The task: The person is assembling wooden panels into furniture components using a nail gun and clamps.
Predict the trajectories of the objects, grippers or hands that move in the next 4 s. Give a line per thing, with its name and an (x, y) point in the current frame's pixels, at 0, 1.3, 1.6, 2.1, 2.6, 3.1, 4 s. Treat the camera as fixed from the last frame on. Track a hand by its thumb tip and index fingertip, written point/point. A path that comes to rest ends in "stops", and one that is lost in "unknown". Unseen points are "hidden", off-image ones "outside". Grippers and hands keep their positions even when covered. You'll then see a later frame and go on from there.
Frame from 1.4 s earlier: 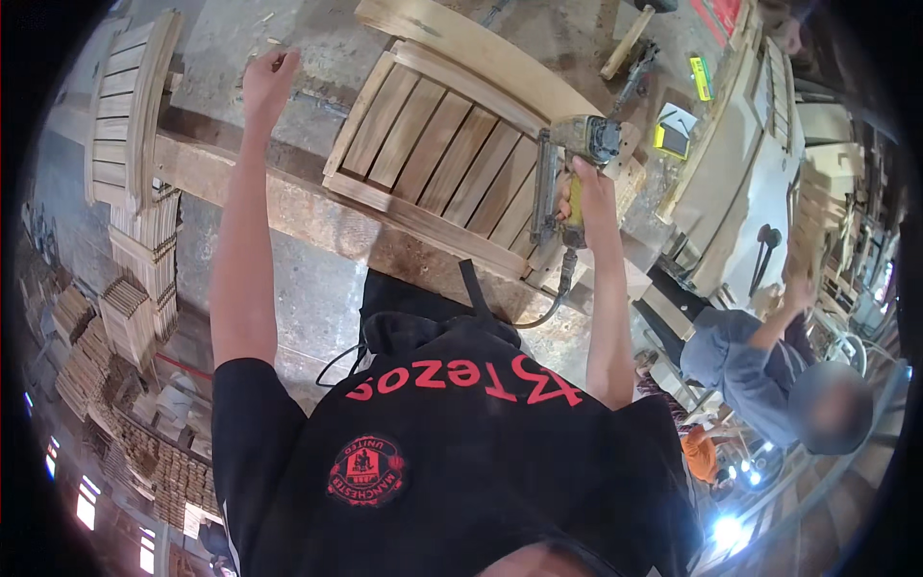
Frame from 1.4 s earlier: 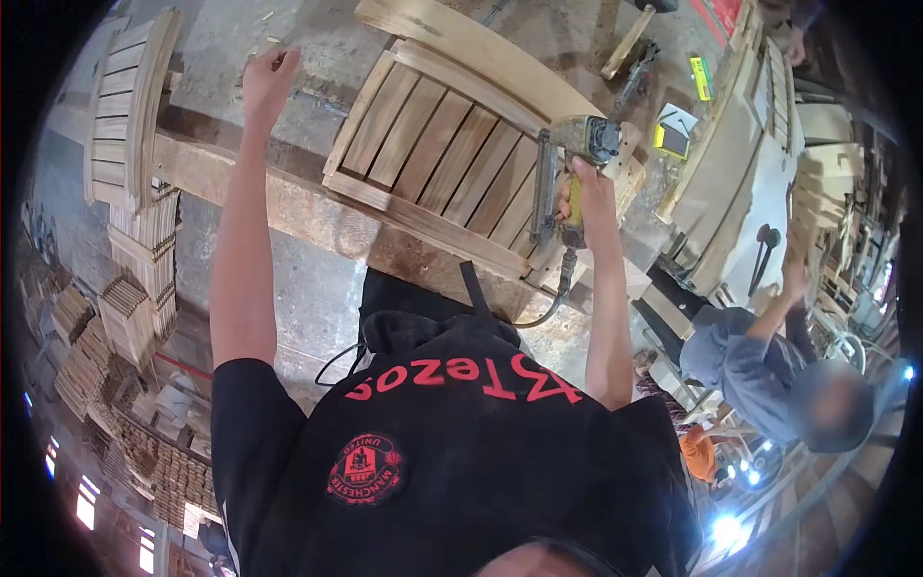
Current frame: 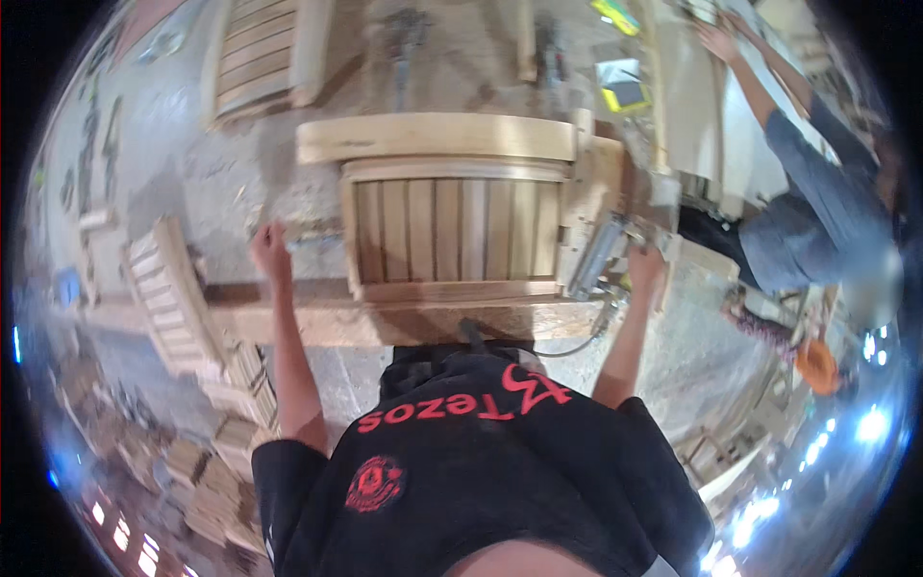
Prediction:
slatted wooden panel: (454, 231) (454, 231) (455, 219) (463, 215) (472, 211) (486, 205) (188, 300)
red-handled toggle clamp: (296, 235) (265, 239) stops
left hand: (277, 220)/(284, 226) (380, 28)/(376, 39) (360, 245)/(341, 241) (369, 249)/(351, 247) (409, 231)/(374, 221) (411, 231)/(404, 232) (202, 358)/(223, 364)

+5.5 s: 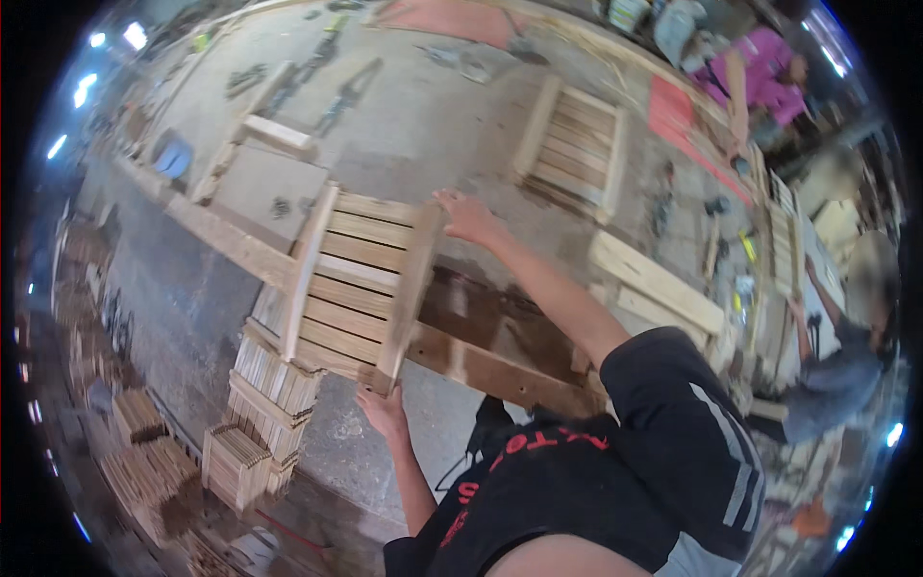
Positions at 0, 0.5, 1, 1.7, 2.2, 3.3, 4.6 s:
slatted wooden panel: (573, 146) (573, 146) (573, 146) (573, 146) (573, 146) (581, 210) (639, 355)
red-handled toggle clamp: (521, 301) (521, 301) (513, 302) (500, 303) (506, 307) (470, 291) (470, 291)
left hand: (399, 386)/(362, 383) (477, 269)/(472, 259) (512, 294)/(510, 289) (560, 330)/(563, 324) (566, 327)/(569, 312) (527, 237)/(541, 247) (597, 335)/(578, 334)
right hand: (449, 229)/(446, 209) (578, 327)/(597, 328) (580, 322)/(595, 323) (582, 323)/(586, 322) (589, 313)/(604, 308) (595, 274)/(595, 268) (641, 400)/(646, 395)

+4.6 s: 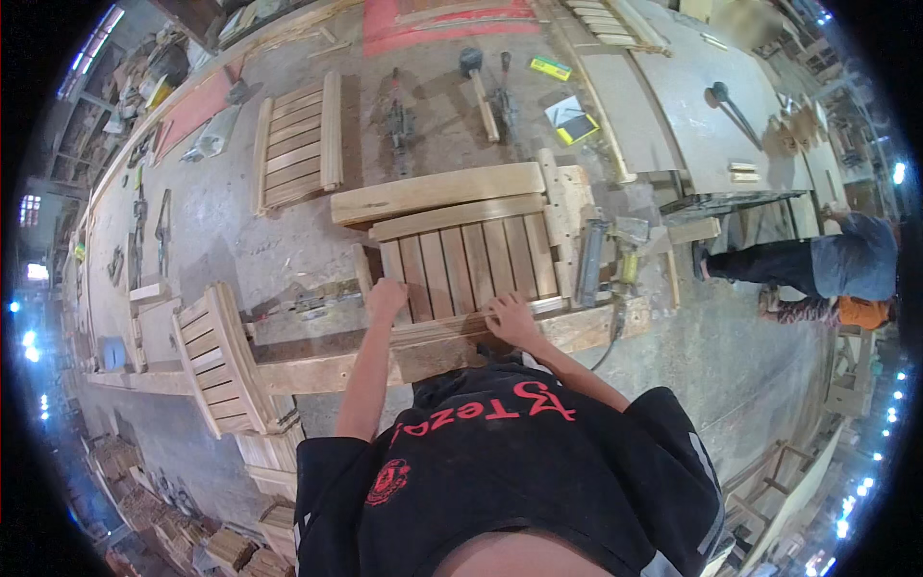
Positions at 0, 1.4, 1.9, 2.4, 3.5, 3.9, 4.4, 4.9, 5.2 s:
red-handled toggle clamp: (310, 304) (317, 302) (322, 302) (326, 301) (329, 303) (328, 300) (326, 302) (329, 295) (320, 296)
left hand: (405, 280)/(392, 290) (242, 318)/(249, 310) (325, 304)/(323, 308) (322, 295)/(315, 306) (337, 294)/(335, 300) (329, 293)/(329, 302) (322, 301)/(321, 314) (335, 296)/(331, 299) (518, 167)/(502, 160)
right hand: (486, 318)/(491, 308) (500, 315)/(507, 306) (490, 318)/(497, 310) (491, 316)/(496, 309) (491, 316)/(497, 309) (508, 79)/(524, 72) (506, 98)/(513, 111) (503, 106)/(510, 118) (496, 68)/(510, 84)

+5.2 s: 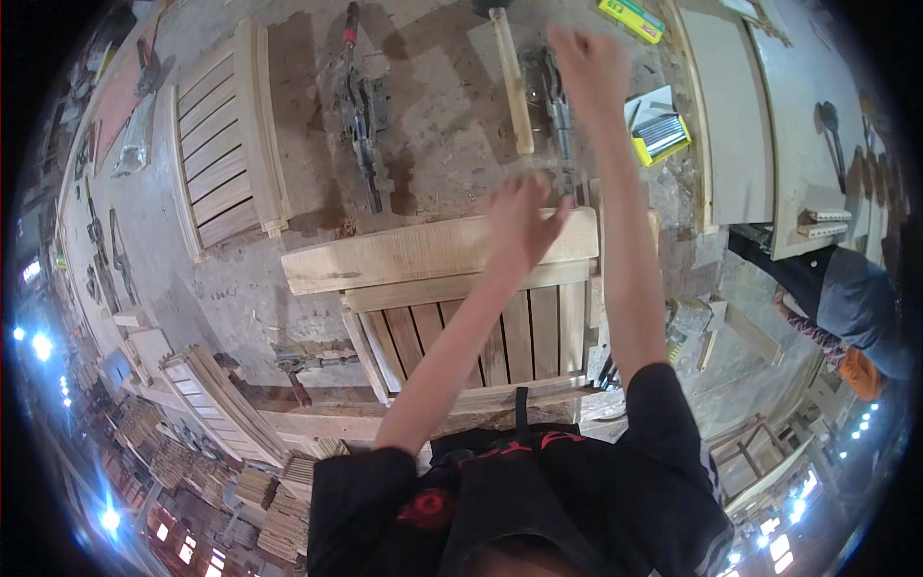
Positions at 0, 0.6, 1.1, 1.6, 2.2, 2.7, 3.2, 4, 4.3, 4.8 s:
long curved wooden block: (440, 250) (457, 246) (447, 244) (449, 251) (456, 244) (443, 247) (433, 250) (400, 256) (410, 254) (429, 247)
red-handled toggle clamp: (359, 113) (359, 113) (359, 113) (359, 113) (359, 113) (359, 113) (359, 113) (361, 127) (363, 124) (380, 110)
left hand: (564, 209)/(539, 188) (433, 254)/(411, 233) (441, 251)/(420, 232) (582, 202)/(563, 198) (423, 240)/(407, 235) (445, 232)/(424, 224) (441, 229)/(422, 221) (334, 313)/(333, 309) (393, 220)/(372, 217) (323, 255)/(313, 255)
right hand: (552, 27)/(575, 60) (555, 69)/(568, 94) (573, 50)/(579, 72) outside/(574, 9) (577, 90)/(575, 107) (554, 137)/(575, 155) (531, 118)/(547, 133) (314, 110)/(322, 120) (327, 146)/(349, 161) (316, 29)/(334, 42)

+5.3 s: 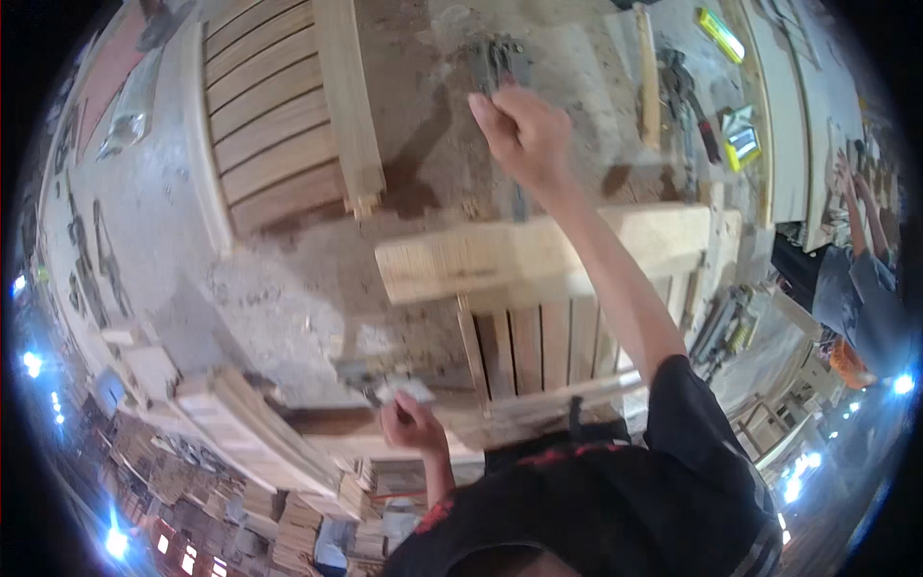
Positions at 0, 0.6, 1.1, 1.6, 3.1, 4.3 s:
pneumatic nail gun: (721, 329) (734, 308) (728, 332) (718, 332) (543, 436) (609, 435)
red-handled toggle clamp: (387, 387) (388, 342) (375, 350) (379, 357) (370, 377) (379, 357)
red-handled toggle clamp: (503, 87) (505, 100) (506, 111) stops
left hand: (392, 394)/(402, 403) (401, 351)/(393, 347) (386, 354)/(376, 358) (389, 360)/(372, 358) (388, 373)/(391, 374) (373, 369)/(372, 369)
right hand: (488, 105)/(505, 128) (733, 304)/(735, 293) (714, 304)/(712, 301) (701, 305)/(701, 311) (569, 411)/(571, 392) (630, 429)/(628, 396)

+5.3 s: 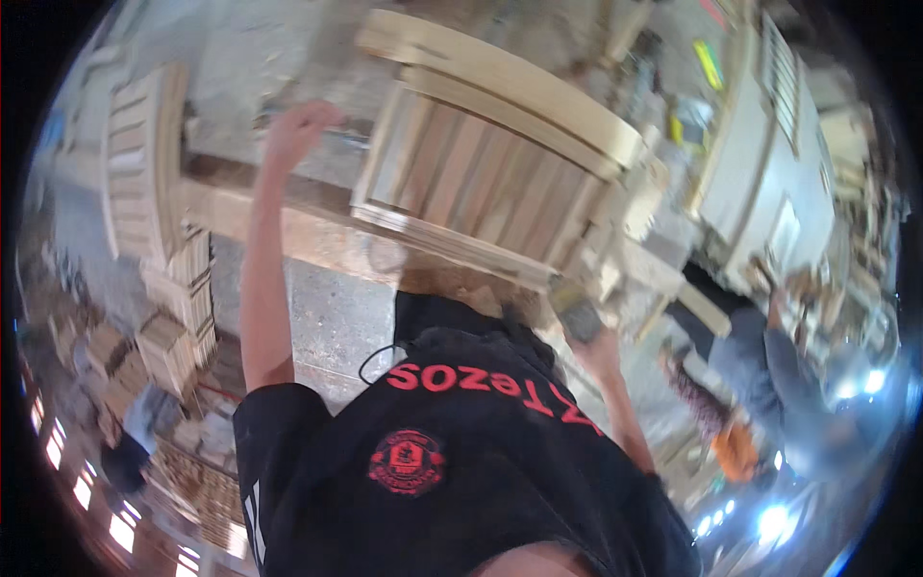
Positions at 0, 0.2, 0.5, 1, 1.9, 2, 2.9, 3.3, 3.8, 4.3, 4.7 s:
pneumatic nail gun: (577, 310) (555, 274) (500, 137) (625, 262) (630, 253) (630, 253) (524, 125) (419, 101) (482, 135) (634, 267) (648, 278)
red-handled toggle clamp: (300, 125) (301, 134) (308, 127) (304, 122) (269, 120) stops
left hand: (331, 110)/(328, 114) (340, 117)/(327, 120) (329, 95)/(322, 98) (368, 90)/(343, 95) outside/(495, 5) (448, 11)/(441, 34) (382, 157)/(366, 137) (437, 172)/(417, 138) (441, 179)/(425, 146) (467, 114)/(463, 105) (477, 7)/(499, 22)
right hand: (565, 331)/(576, 316) (559, 280)/(562, 290) (509, 148)/(518, 159) (640, 270)/(634, 273) (670, 138)/(663, 139) (679, 215)/(684, 222) (551, 116)/(550, 136) (444, 99)/(457, 112) (505, 141)/(512, 155) (643, 255)/(641, 260) (667, 115)/(637, 109)

